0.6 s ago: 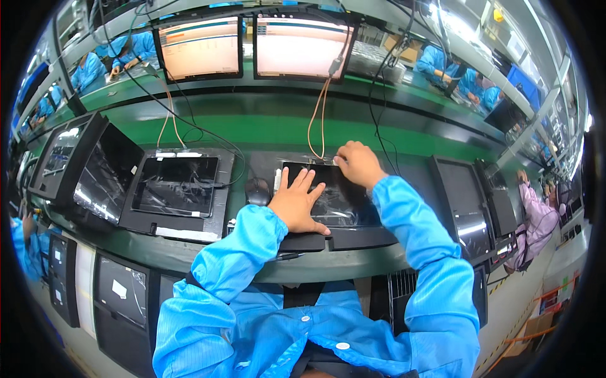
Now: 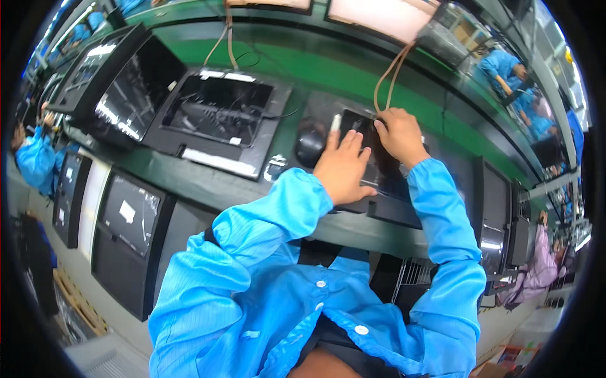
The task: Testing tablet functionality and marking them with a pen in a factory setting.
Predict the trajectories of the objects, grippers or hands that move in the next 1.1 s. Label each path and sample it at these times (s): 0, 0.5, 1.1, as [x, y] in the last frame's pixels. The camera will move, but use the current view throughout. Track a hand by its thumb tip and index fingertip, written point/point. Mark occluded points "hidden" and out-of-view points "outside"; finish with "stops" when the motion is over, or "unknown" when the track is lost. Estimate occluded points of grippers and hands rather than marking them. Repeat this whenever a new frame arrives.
black marker pen: [313, 213] [310, 214] [152, 209]
left hand: [371, 191]/[366, 150] [140, 238]/[131, 235] unknown
right hand: [378, 124]/[381, 120] [327, 227]/[327, 218] [136, 223]/[139, 223]

